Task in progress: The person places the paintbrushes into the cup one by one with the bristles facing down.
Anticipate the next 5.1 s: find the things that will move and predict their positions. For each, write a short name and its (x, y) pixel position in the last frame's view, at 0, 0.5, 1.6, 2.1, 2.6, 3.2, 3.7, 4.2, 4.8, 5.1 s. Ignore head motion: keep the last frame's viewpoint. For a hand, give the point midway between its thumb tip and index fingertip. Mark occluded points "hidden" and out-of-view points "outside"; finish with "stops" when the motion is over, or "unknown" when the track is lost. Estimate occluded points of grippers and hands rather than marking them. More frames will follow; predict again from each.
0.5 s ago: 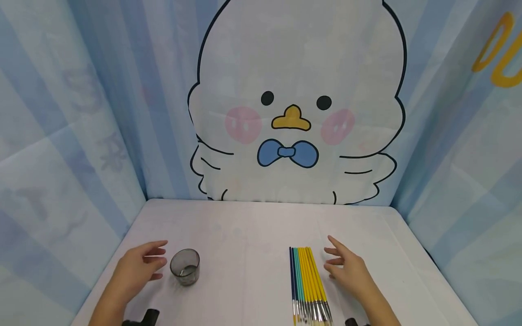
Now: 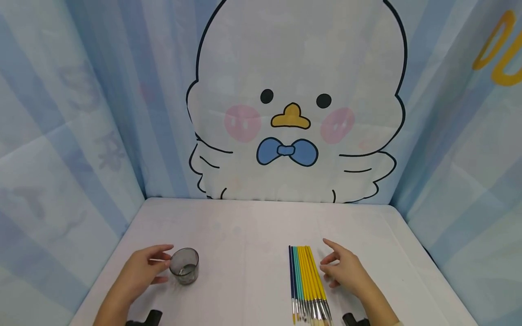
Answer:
yellow paintbrush with pale bristles: (321, 284) (321, 284) (321, 284) (321, 284) (321, 285) (322, 283) (320, 277) (310, 265) (283, 248) (263, 238)
right hand: (323, 252) (319, 258) (317, 264) (316, 265) (316, 264) (315, 261) (315, 255) (308, 242) (283, 225) (263, 216)

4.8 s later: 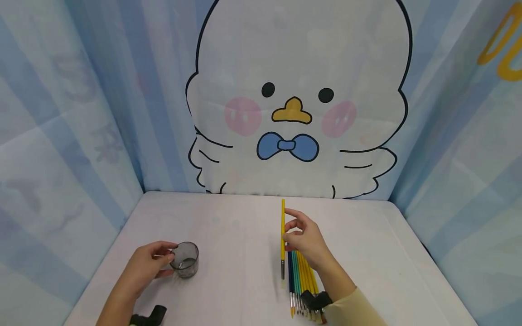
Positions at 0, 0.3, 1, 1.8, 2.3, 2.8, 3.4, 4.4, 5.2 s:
yellow paintbrush with pale bristles: (283, 244) (263, 234) (224, 226) (190, 220) (180, 233) (175, 239) (168, 240) stops
right hand: (284, 221) (263, 211) (226, 205) (193, 201) (180, 215) (174, 225) (180, 223) (208, 230) (249, 237)

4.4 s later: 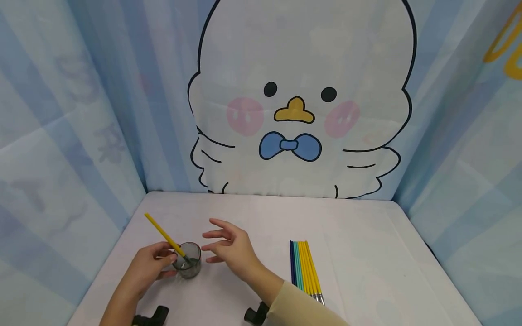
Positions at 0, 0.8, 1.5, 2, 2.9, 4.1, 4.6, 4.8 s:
right hand: (211, 231) (252, 237) (289, 241) (309, 244) (315, 251) (314, 259) (312, 256) (309, 252)

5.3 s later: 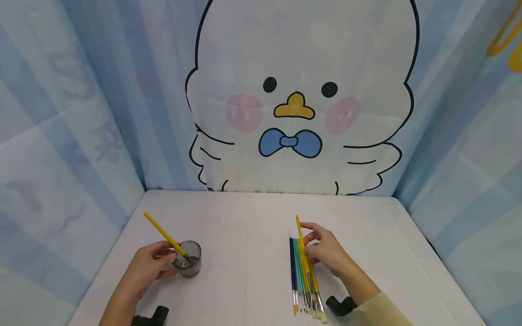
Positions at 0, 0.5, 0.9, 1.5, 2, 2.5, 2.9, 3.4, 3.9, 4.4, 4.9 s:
yellow paintbrush with brown bristles: (305, 256) (287, 242) (271, 233) (237, 226) (212, 220) (198, 215) (190, 225) (191, 230) (176, 233) stops
right hand: (301, 236) (287, 219) (273, 211) (240, 205) (216, 200) (202, 195) (192, 206) (191, 213) (205, 220) (225, 220) (240, 224)

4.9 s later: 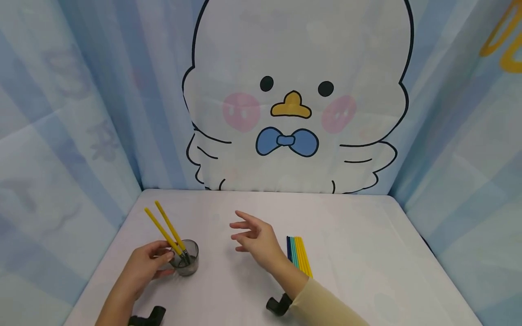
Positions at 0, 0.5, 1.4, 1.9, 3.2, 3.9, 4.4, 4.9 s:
yellow paintbrush with wide cream bristles: (309, 273) (309, 273) (309, 273) (309, 273) (311, 275) (313, 275) (305, 263) (293, 249)
right hand: (237, 222) (261, 226) (296, 236) (312, 240) (310, 259) (309, 258) (301, 245) (292, 233)

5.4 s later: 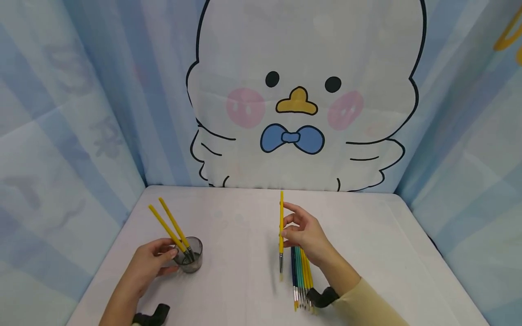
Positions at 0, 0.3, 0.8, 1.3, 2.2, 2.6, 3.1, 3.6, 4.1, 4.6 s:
yellow paintbrush with wide cream bristles: (281, 236) (268, 231) (235, 223) (207, 215) (196, 224) (190, 227) (174, 232) stops
right hand: (282, 216) (270, 211) (237, 206) (212, 198) (198, 207) (195, 213) (210, 215) (219, 220) (234, 222) (254, 225)

